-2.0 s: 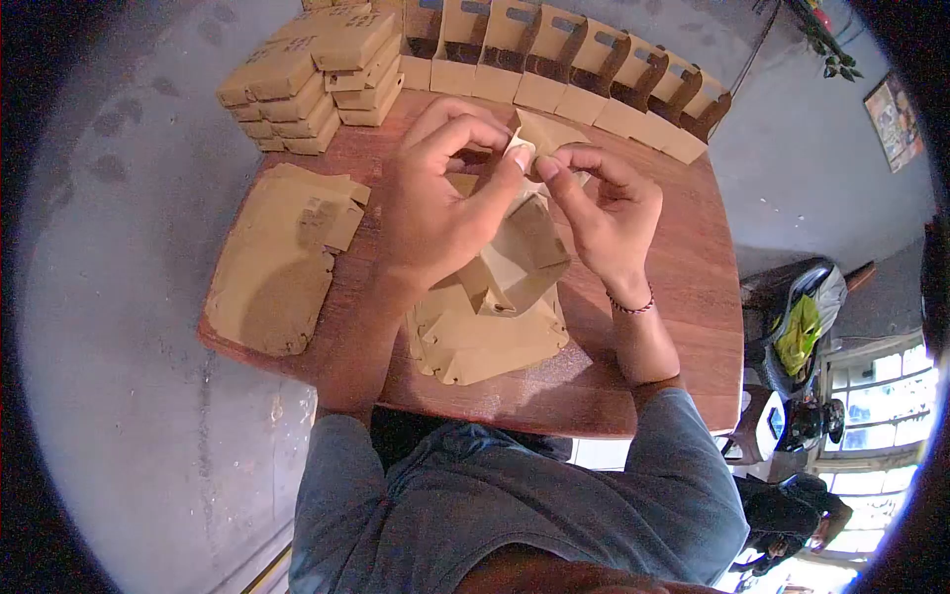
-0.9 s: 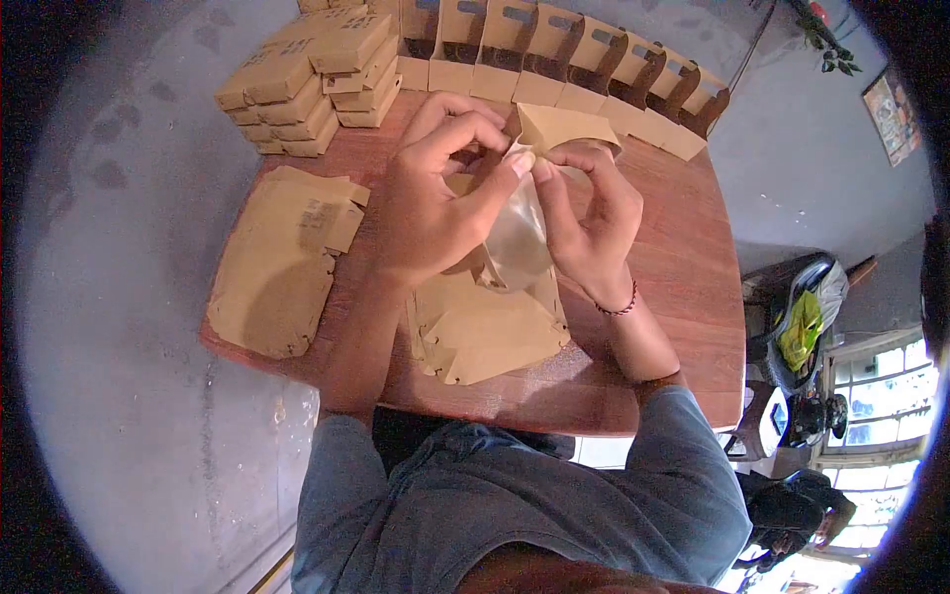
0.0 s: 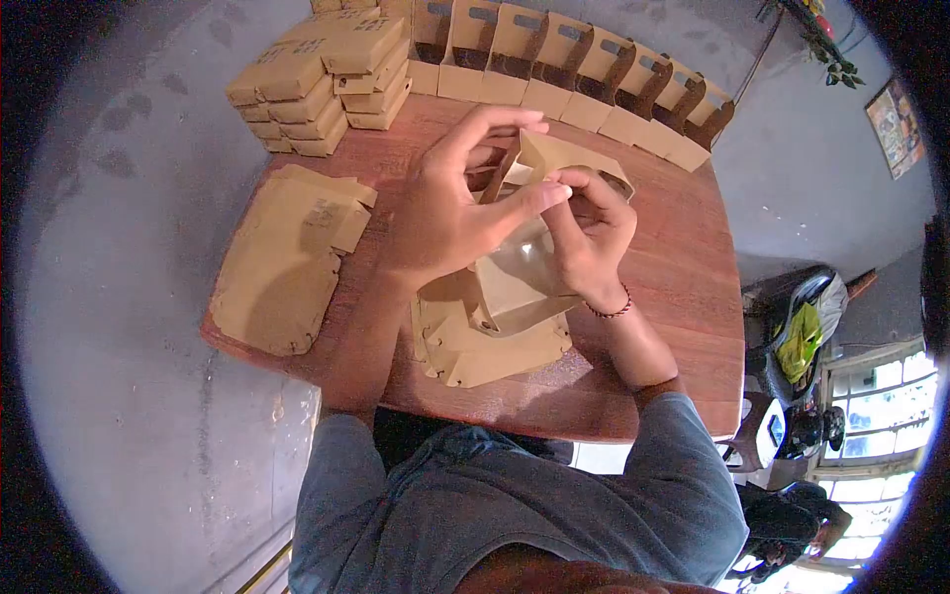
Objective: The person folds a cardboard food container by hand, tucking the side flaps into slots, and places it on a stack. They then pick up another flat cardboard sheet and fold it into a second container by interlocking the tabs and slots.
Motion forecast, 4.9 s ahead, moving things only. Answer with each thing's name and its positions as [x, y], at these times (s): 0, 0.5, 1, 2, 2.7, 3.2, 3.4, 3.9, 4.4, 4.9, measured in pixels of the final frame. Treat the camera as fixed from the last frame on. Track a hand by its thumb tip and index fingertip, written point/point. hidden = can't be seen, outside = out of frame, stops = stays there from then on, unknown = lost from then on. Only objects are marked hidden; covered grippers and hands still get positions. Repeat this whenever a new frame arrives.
brown cardboard food container: [531, 238] [530, 231] [535, 209] [512, 254] [588, 175] [570, 165] [563, 165] [542, 166] stops
left hand: [563, 190]/[538, 126] [539, 183]/[536, 135] [513, 175]/[531, 121] [488, 145]/[488, 90] [537, 288]/[526, 97] [507, 232]/[482, 70] [480, 219]/[474, 71] [510, 205]/[449, 78] [513, 171]/[443, 87] [505, 140]/[444, 95]
right hand: [539, 188]/[539, 179] [542, 177]/[535, 178] [532, 181]/[513, 177] [608, 188]/[576, 152] [729, 175]/[733, 128] [711, 198]/[711, 144] [704, 201]/[701, 148] [649, 221]/[643, 173] [636, 226]/[633, 181] [611, 218]/[610, 183]

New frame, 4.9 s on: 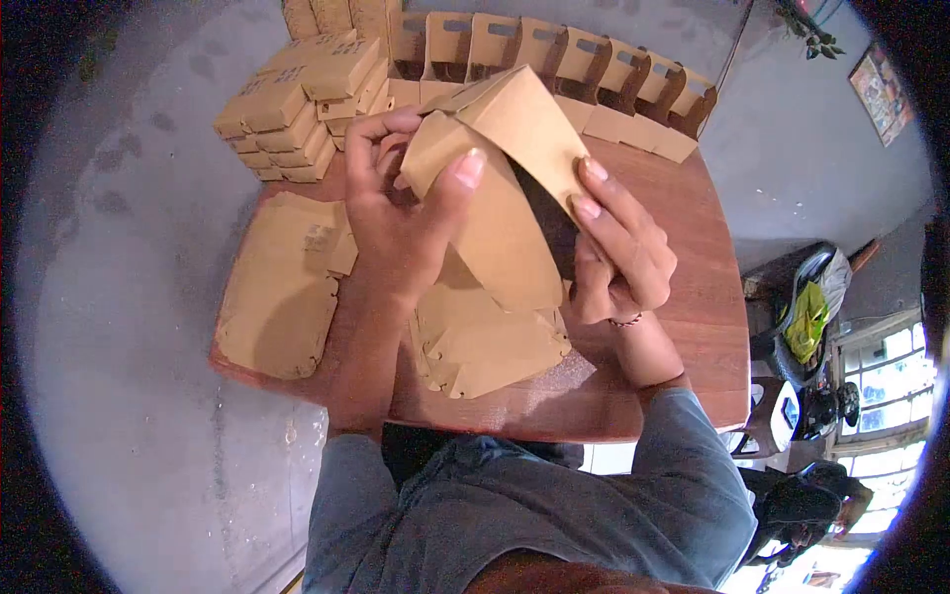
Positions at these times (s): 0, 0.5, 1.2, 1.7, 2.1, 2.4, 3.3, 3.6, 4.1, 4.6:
brown cardboard food container: [508, 186] [492, 179] [481, 170] [478, 164] [462, 169] [479, 157] [532, 209] [516, 197] [520, 219] [510, 194]
left hand: [471, 158]/[410, 119] [452, 145]/[405, 115] [438, 120]/[401, 113] [440, 124]/[394, 108] [414, 128]/[374, 115] [465, 141]/[380, 119] [529, 196]/[494, 155] [443, 134]/[451, 128] [450, 141]/[477, 138] [442, 122]/[459, 124]
right hand: [586, 222]/[577, 189] [552, 233]/[546, 205] [558, 210]/[545, 177] [530, 217]/[521, 187] [464, 263]/[475, 214] [506, 228]/[506, 186] [690, 156]/[580, 142] [643, 199]/[598, 100] [593, 261]/[587, 153] [581, 206]/[577, 119]

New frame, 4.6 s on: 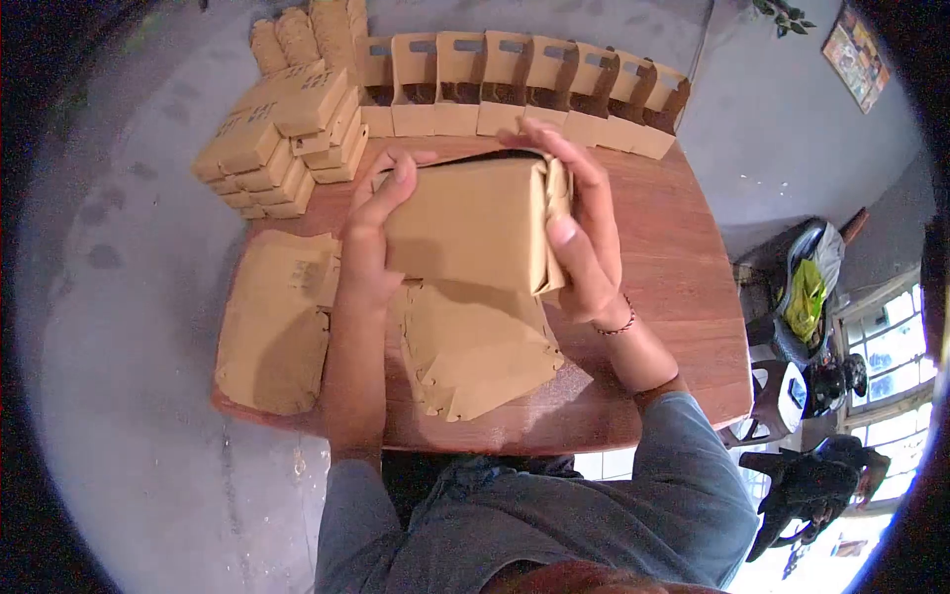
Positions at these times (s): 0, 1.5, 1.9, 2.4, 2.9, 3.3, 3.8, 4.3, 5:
brown cardboard food container: [475, 226] [476, 208] [479, 209] [484, 206] [502, 156] [419, 174] [458, 162] [400, 167] [372, 153]
left hand: [401, 160]/[420, 158] [407, 149]/[411, 142] [452, 198]/[425, 149] [408, 165]/[433, 148] [409, 160]/[389, 130] [386, 152]/[441, 131] [417, 156]/[429, 145] [164, 262]/[156, 221] [179, 260]/[159, 206]
right hand: [545, 232]/[533, 142] [525, 206]/[537, 138] [543, 206]/[560, 133] [540, 203]/[557, 130] [539, 192]/[563, 131] [457, 261]/[453, 192] [480, 173]/[474, 150] [411, 162]/[414, 166] [380, 175]/[385, 154]

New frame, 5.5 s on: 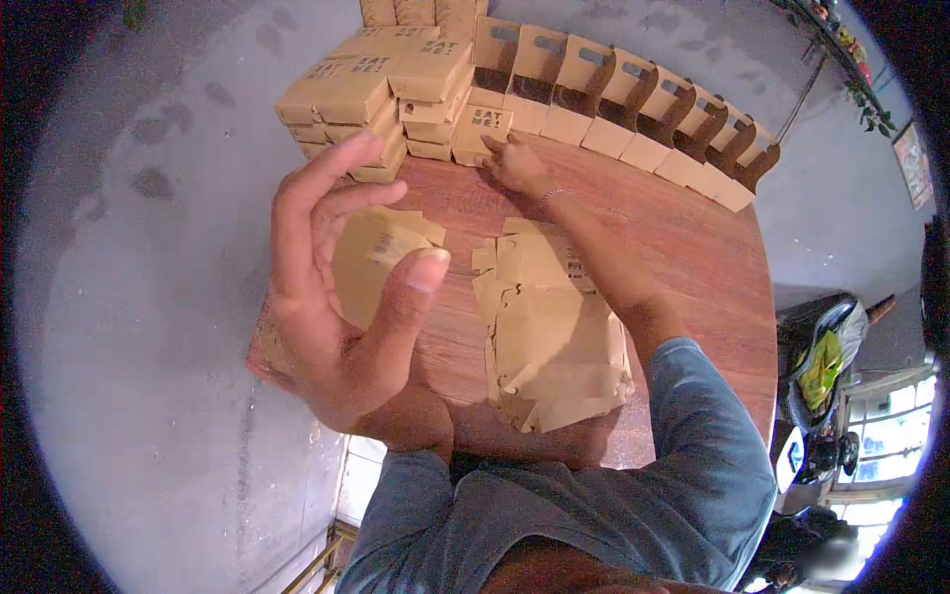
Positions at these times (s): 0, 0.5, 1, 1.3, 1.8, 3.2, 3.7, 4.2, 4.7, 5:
die-cut cardboard container sheet: [555, 319] [555, 319] [555, 319] [555, 319] [555, 324] [584, 162] [602, 321] [586, 309] [612, 280] [614, 240]
left hand: [437, 255]/[338, 143] [455, 256]/[377, 147] [423, 270]/[337, 161] [415, 284]/[338, 175] [643, 360]/[660, 309] [545, 152]/[523, 104] [593, 238]/[589, 195] [588, 211]/[584, 194] [657, 234]/[673, 177] [694, 294]/[673, 202]
right hand: [481, 160]/[483, 137] [476, 161]/[484, 132] [486, 180]/[506, 132] [575, 231]/[579, 199] [630, 300]/[641, 270] [729, 258]/[757, 224] [738, 360]/[685, 228] [664, 285]/[652, 172] [686, 231]/[695, 167] [677, 230]/[722, 174]

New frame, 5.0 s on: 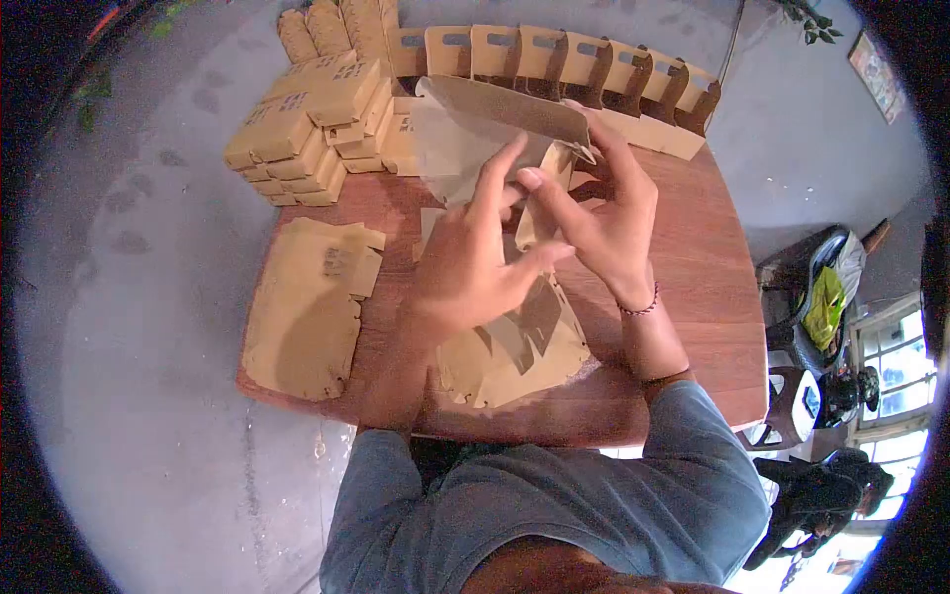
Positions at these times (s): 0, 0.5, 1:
die-cut cardboard container sheet: [505, 208] [471, 257] [481, 273]
left hand: [564, 239]/[523, 154] [499, 198]/[494, 171] [500, 195]/[497, 189]
right hand: [523, 179]/[568, 109] [532, 178]/[526, 139] [551, 213]/[528, 187]

